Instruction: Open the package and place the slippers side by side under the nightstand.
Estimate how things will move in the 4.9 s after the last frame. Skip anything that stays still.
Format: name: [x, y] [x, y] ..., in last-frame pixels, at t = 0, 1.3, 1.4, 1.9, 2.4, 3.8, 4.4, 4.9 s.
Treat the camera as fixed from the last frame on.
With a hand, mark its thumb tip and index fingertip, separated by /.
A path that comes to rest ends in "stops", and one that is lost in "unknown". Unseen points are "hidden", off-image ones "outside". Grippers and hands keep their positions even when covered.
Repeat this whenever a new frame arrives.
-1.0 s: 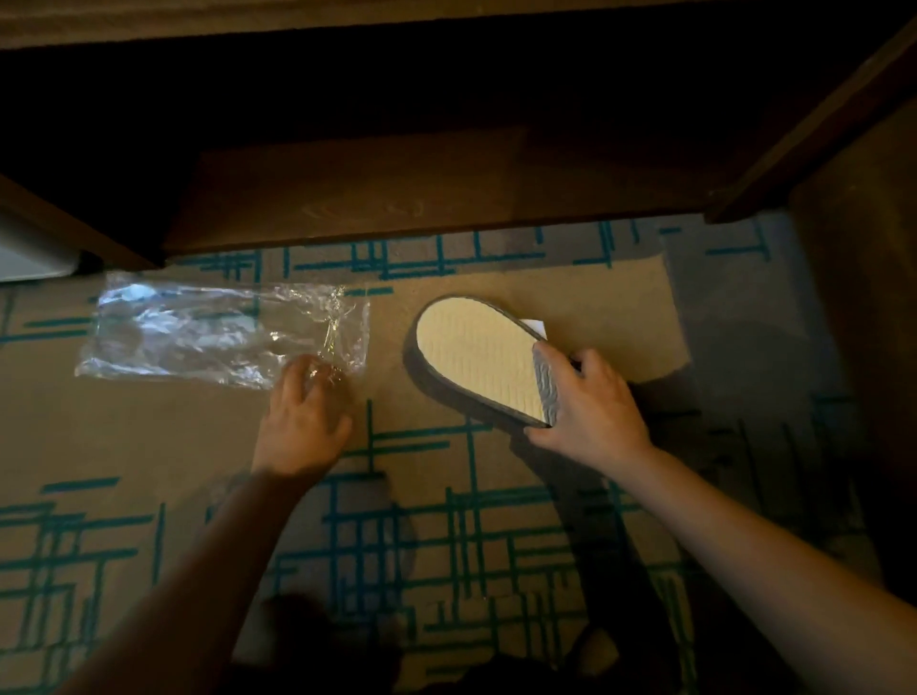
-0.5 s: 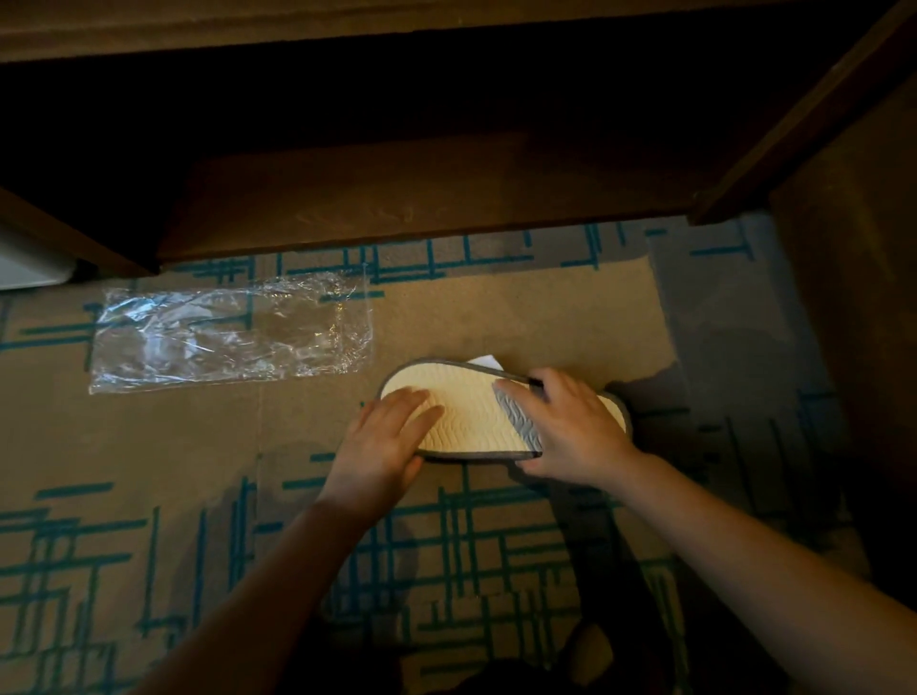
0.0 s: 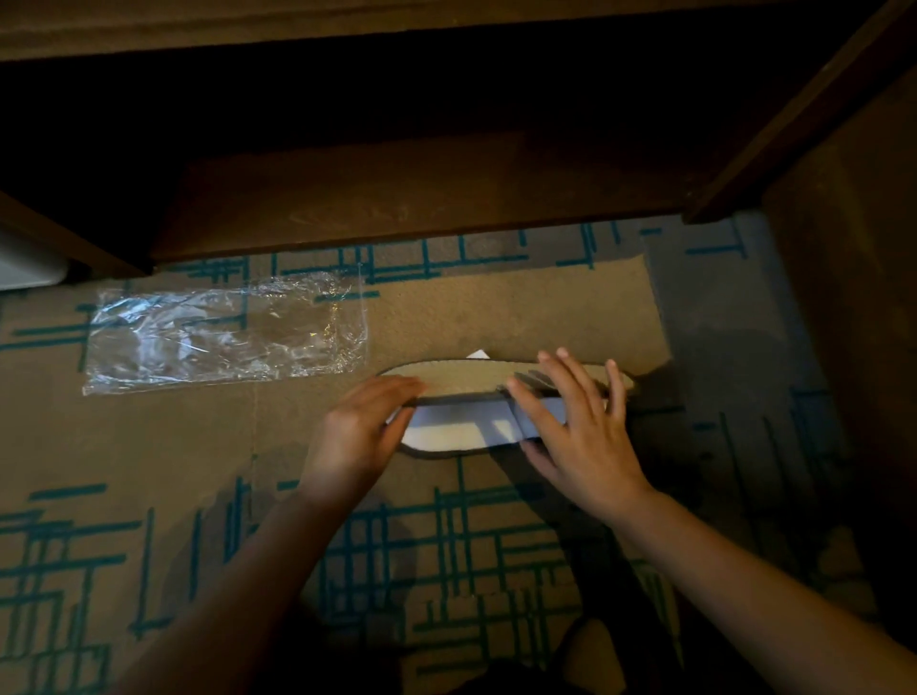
white slipper with gray trim: [504, 380] [468, 347] [465, 348] [486, 378] [486, 374] [606, 417] [660, 411] [696, 412]
white slipper with gray trim: [499, 426] [502, 462] [506, 452] [512, 461] [512, 455] [632, 505] [675, 501] [698, 500]
left hand: [408, 406]/[418, 381] [392, 388]/[402, 348] [397, 420]/[410, 380] [389, 445]/[413, 419] [385, 403]/[443, 351] [460, 402]/[528, 416] [539, 423]/[582, 402] [599, 429]/[623, 399]
right hand: [527, 441]/[516, 374] [528, 532]/[492, 495] [524, 501]/[498, 474] [532, 513]/[525, 511] [517, 535]/[502, 458] [507, 519]/[566, 483] [543, 532]/[596, 498] [571, 522]/[625, 491]

